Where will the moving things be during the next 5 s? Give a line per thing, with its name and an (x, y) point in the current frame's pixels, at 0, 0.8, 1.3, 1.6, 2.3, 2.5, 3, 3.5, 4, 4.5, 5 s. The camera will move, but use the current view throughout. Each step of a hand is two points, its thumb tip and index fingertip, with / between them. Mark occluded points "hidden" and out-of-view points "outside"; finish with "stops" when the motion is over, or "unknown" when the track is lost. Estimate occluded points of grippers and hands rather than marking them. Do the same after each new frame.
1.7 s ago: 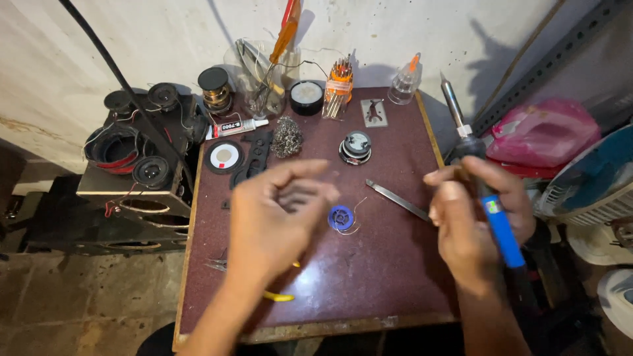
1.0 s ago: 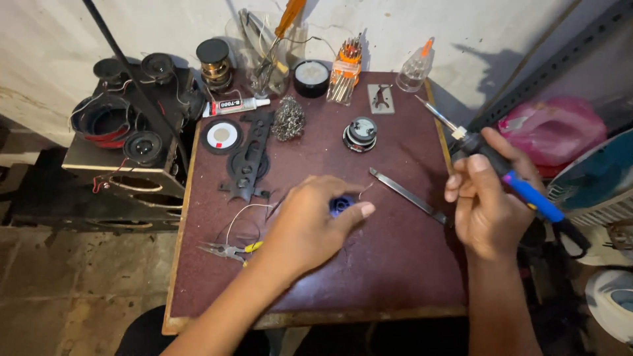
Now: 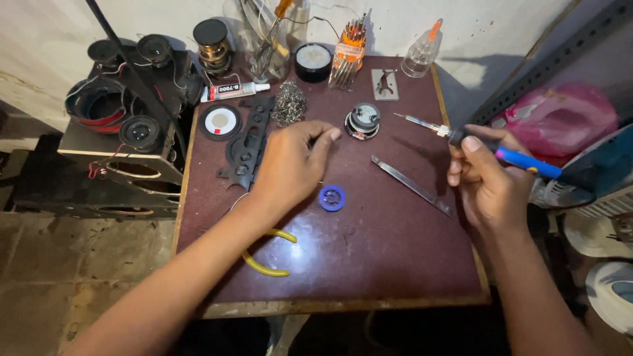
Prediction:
blue soldering iron: (483, 148) (453, 149) (452, 140) (444, 168) (449, 138) (449, 135) (453, 136) (448, 136) stops
strand of solder wire: (331, 144) (343, 134) stops
right hand: (467, 141)/(469, 132) (437, 142)/(439, 142) (434, 134)/(438, 134) (432, 165)/(423, 160) (428, 131)/(424, 128) (427, 128)/(424, 125) (434, 131)/(430, 130) (426, 128)/(425, 129) stops

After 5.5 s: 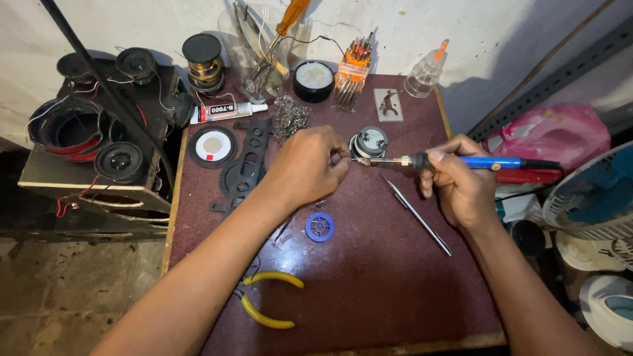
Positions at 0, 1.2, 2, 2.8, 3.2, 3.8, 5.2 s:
right hand: (432, 154)/(432, 153) (434, 156)/(434, 157) (442, 158)/(438, 157) stops

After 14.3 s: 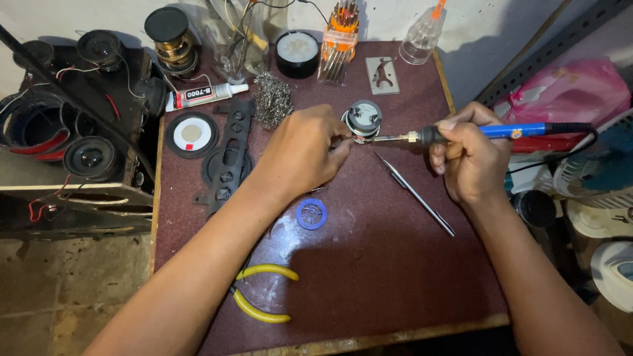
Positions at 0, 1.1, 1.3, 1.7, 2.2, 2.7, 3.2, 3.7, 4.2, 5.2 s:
blue soldering iron: (472, 133) (480, 132) (482, 132) (486, 129) (486, 128) (485, 129) (489, 127) (490, 130) (492, 130) (469, 93)
blue solder spool: (312, 214) (312, 214) (312, 214) (312, 214) (312, 214) (312, 214) (313, 214) (323, 226) (358, 283) (346, 292)
strand of solder wire: (352, 139) (351, 139) (352, 138) (333, 125) (302, 133) (303, 170) (306, 232) (369, 261) outside outside
short thin dark wire: hidden hidden hidden (278, 216) (278, 216) (278, 216) (278, 216) (278, 216) (278, 216) (282, 182)
left hand: (345, 141)/(347, 135) (342, 138)/(342, 138) (341, 141)/(342, 138) (331, 130)/(332, 123) (307, 136)/(305, 141) (313, 135)/(312, 137) (307, 228)/(290, 204) (343, 246)/(316, 222) (377, 328)/(353, 270) (296, 196)/(289, 183)
right hand: (441, 125)/(440, 127) (450, 124)/(447, 127) (453, 126)/(452, 130) (473, 123)/(477, 130) (475, 120)/(478, 131) (475, 123)/(482, 128) (475, 114)/(475, 125) (473, 116)/(470, 129) (476, 122)/(481, 135) (460, 85)/(455, 74)

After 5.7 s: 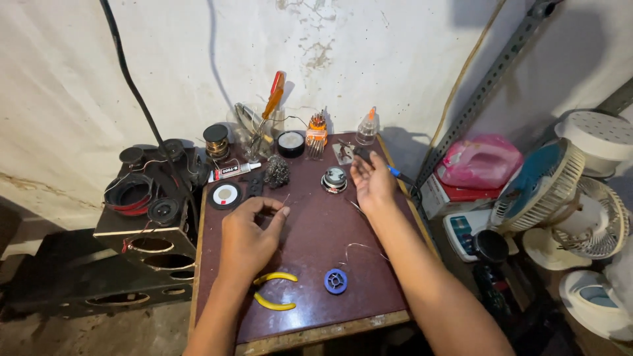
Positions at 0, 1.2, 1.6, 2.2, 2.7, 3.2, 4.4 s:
blue soldering iron: (381, 164) (379, 166) (380, 167) (367, 151) (379, 151) (393, 157) (381, 159)
steel wool ball: (277, 172) (277, 172) (277, 172) (277, 172) (281, 174) (300, 171) (306, 178)
short thin dark wire: (285, 203) (286, 204) (287, 203) (282, 224) (279, 239) stops
left hand: (283, 211)/(281, 209) (285, 214)/(283, 212) (286, 213)/(284, 212) (284, 216)/(281, 211) (271, 180)/(281, 159) (295, 181)/(300, 156) (298, 180)/(306, 158)
right hand: (373, 153)/(369, 157) (381, 160)/(378, 168) (380, 157)/(376, 165) (360, 145)/(357, 154) (379, 144)/(372, 152) (393, 152)/(383, 152) (378, 156)/(372, 157)

